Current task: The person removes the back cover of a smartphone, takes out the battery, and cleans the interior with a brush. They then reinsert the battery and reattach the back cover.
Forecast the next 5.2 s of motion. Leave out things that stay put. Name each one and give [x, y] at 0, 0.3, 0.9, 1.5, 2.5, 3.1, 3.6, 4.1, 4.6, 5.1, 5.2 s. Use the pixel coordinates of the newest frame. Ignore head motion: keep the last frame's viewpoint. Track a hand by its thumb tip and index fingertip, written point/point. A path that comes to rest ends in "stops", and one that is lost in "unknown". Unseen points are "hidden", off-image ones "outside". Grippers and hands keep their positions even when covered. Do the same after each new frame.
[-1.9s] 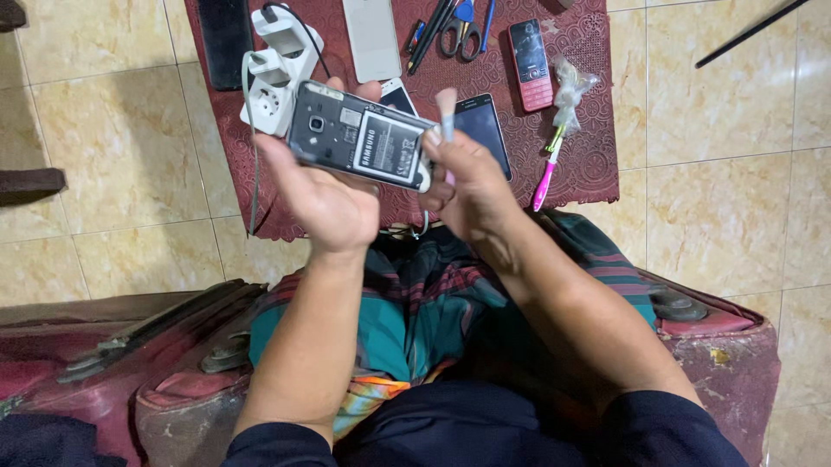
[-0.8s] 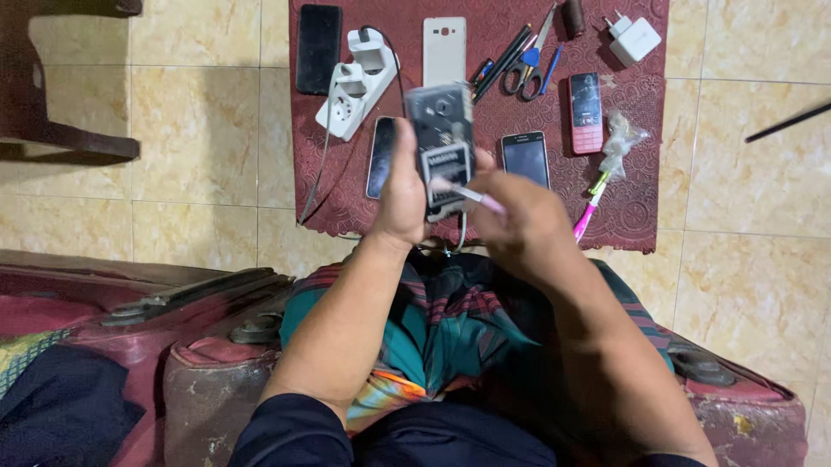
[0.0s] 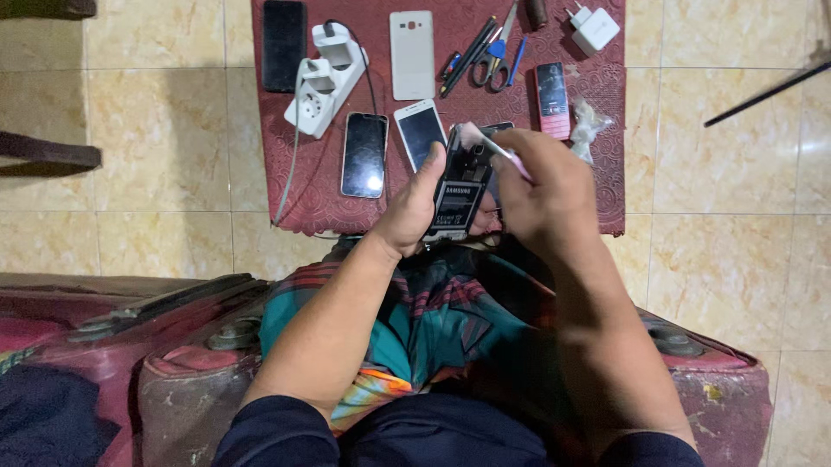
dark Samsung smartphone with open back: [461, 182] [442, 162] [417, 148] [417, 146] [436, 157] [413, 146] [424, 150] [448, 162] [461, 167] [446, 154] [439, 161]
black Samsung battery: [456, 206] [441, 187] [424, 171] [422, 169] [439, 180] [418, 169] [426, 174] [446, 186] [454, 192] [441, 179] [437, 184]
small pink cleaning brush: [497, 150] [478, 206] [572, 111] [564, 111] [590, 88] [573, 103] [485, 139] [483, 144] [502, 122] [483, 153] [466, 192]
red keypad phone: [552, 100] [552, 100] [552, 100] [552, 96] [570, 56] [551, 93] stops
left hand: [430, 147]/[484, 180] [403, 130]/[465, 148] [373, 124]/[445, 144] [377, 121]/[445, 150] [400, 130]/[462, 154] [368, 117]/[439, 137] [380, 123]/[447, 142] [416, 125]/[476, 153] [432, 135]/[480, 169] [411, 126]/[460, 148] [405, 122]/[459, 137]
right hand: [495, 167]/[495, 150] [487, 208]/[472, 202] [568, 128]/[569, 121] [537, 128]/[577, 118] [558, 92]/[570, 85] [547, 114]/[582, 105] [480, 150]/[494, 139] [471, 160]/[478, 149] [494, 140]/[497, 133] [480, 184]/[477, 161] [486, 189]/[474, 161]

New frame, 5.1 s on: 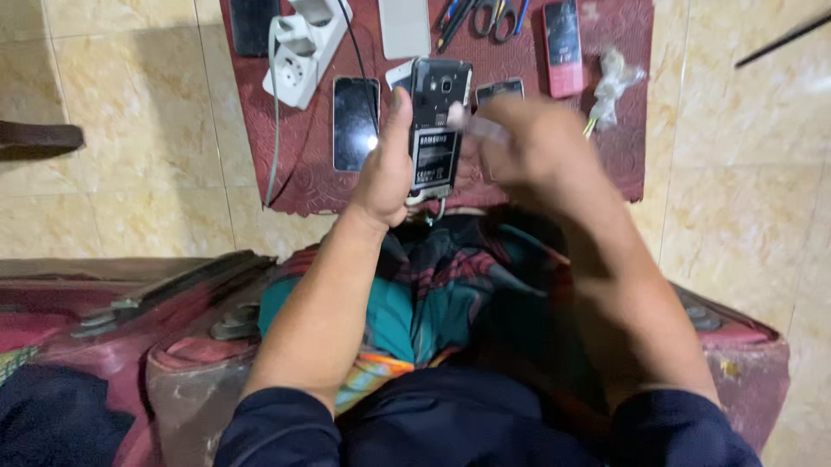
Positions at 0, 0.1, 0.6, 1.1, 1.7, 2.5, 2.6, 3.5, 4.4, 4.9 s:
dark Samsung smartphone with open back: [438, 128] [431, 137] [407, 118] stops
black Samsung battery: [434, 157] [429, 163] [406, 147] [407, 145] [404, 147] [407, 147] [412, 149] [401, 144] [414, 142] [407, 140]
small pink cleaning brush: [479, 126] [462, 169] [491, 133] [426, 178] [428, 173] [422, 177] [421, 181] [412, 155] [416, 172] [412, 174]
left hand: [396, 98]/[454, 120] [389, 94]/[452, 108] [353, 86]/[434, 103] [360, 83]/[426, 94] [368, 82]/[434, 103] [373, 83]/[433, 105] [375, 86]/[434, 110] [376, 79]/[435, 101] [380, 88]/[430, 101] [371, 88]/[423, 94]
right hand: [477, 161]/[473, 135] [484, 165]/[469, 134] [476, 143]/[488, 133] [446, 185]/[438, 170] [448, 175]/[435, 165] [447, 181]/[439, 171] [446, 180]/[443, 175] [440, 165]/[420, 139] [441, 176]/[429, 160] [435, 181]/[422, 161]

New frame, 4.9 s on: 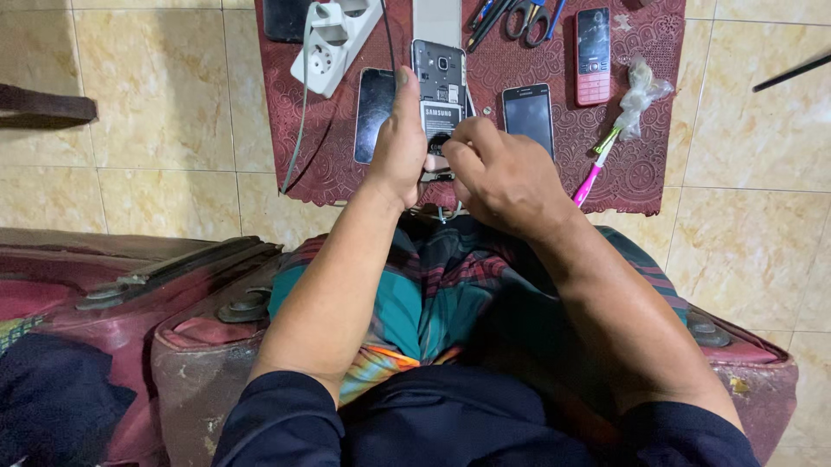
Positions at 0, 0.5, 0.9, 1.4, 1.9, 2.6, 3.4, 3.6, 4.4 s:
dark Samsung smartphone with open back: [440, 106] [432, 105] [434, 115] [440, 101] [421, 101] [410, 102] [450, 109] stops
black Samsung battery: [440, 126] [434, 124] [459, 124] [486, 135] [596, 134] [585, 155] stops
small pink cleaning brush: [438, 162] [441, 152] [489, 97] [505, 103] [635, 102] [631, 102] [465, 147] [475, 119] [483, 152]
left hand: [403, 73]/[452, 85] [389, 68]/[448, 95] [437, 100]/[460, 108] [467, 119]/[471, 118] [438, 89]/[445, 91] [385, 67]/[439, 91] [416, 81]/[469, 98] [418, 85]/[473, 110] [414, 80]/[470, 102]
right hand: [460, 171]/[450, 150] [466, 161]/[455, 139] [497, 117]/[495, 91] [488, 120]/[488, 117] [615, 126]/[617, 120] [620, 122]/[626, 117] [462, 151]/[468, 136] [487, 133]/[488, 123] [500, 159]/[491, 145]

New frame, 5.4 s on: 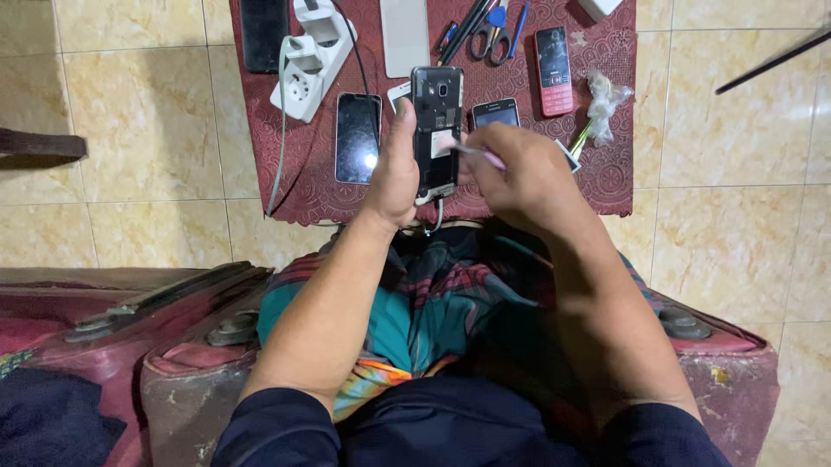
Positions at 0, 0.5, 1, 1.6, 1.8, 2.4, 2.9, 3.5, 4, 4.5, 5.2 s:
dark Samsung smartphone with open back: [438, 132] [447, 137] [451, 138] [441, 135] [445, 135] [453, 141] [436, 132] [444, 131] [454, 130] [444, 135] [421, 125]
small pink cleaning brush: [473, 150] [482, 124] [486, 133] [516, 113] [478, 127] [471, 143] [522, 127] [500, 136] [474, 136] [531, 108] [480, 142]
left hand: [398, 107]/[454, 124] [410, 105]/[470, 117] [413, 105]/[477, 125] [406, 106]/[464, 125] [413, 114]/[468, 121] [422, 119]/[472, 141] [400, 106]/[463, 132] [407, 124]/[462, 135] [427, 130]/[476, 136] [407, 114]/[467, 132] [374, 102]/[453, 114]
right hand: [473, 157]/[473, 146] [477, 143]/[478, 115] [472, 132]/[481, 143] [503, 123]/[497, 108] [474, 138]/[472, 116] [475, 149]/[472, 139] [507, 139]/[512, 149] [487, 144]/[488, 128] [479, 148]/[480, 147] [522, 127]/[506, 113] [481, 159]/[486, 141]

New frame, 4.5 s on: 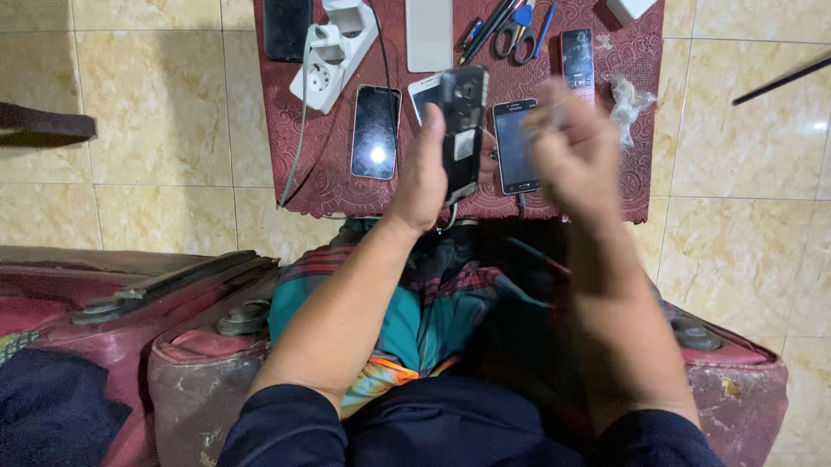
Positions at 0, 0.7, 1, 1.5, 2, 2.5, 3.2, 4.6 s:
dark Samsung smartphone with open back: [462, 134] [440, 122] [445, 124] [453, 125] [454, 124] [448, 127] [462, 129] [480, 148]
small pink cleaning brush: [553, 110] [499, 142] [480, 148] [468, 186] [480, 165] [494, 154] [478, 172] [511, 162]
left hand: [426, 110]/[485, 131] [394, 97]/[473, 112] [402, 95]/[469, 116] [414, 101]/[472, 112] [412, 99]/[469, 106] [408, 104]/[464, 112] [430, 107]/[481, 131] [446, 119]/[488, 147]
right hand: [543, 129]/[527, 114] [499, 159]/[505, 141] [472, 155]/[480, 149] [471, 196]/[469, 180] [492, 172]/[483, 155] [501, 170]/[490, 158] [479, 178]/[477, 160] [515, 162]/[512, 141]

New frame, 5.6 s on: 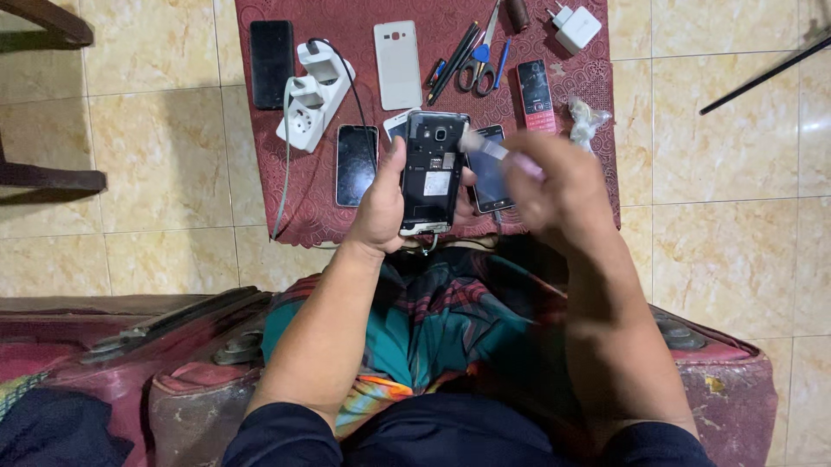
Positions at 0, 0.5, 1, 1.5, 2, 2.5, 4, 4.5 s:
dark Samsung smartphone with open back: [432, 173] [430, 168] [432, 166] [401, 153] [402, 152] [426, 161] [414, 160] [439, 167]
small pink cleaning brush: [499, 152] [440, 193] [441, 200] [433, 238] [419, 235] [435, 184] [452, 221] [447, 202]
left hand: [395, 141]/[456, 151] [391, 138]/[446, 142] [394, 143]/[450, 158] [354, 134]/[430, 145] [353, 130]/[430, 139] [384, 137]/[445, 143] [370, 136]/[441, 152] [399, 145]/[453, 149]
right hand: [502, 163]/[504, 150] [448, 196]/[447, 180] [448, 215]/[438, 200] [457, 241]/[438, 225] [440, 240]/[428, 222] [446, 189]/[441, 177] [465, 230]/[457, 217] [454, 204]/[450, 191]

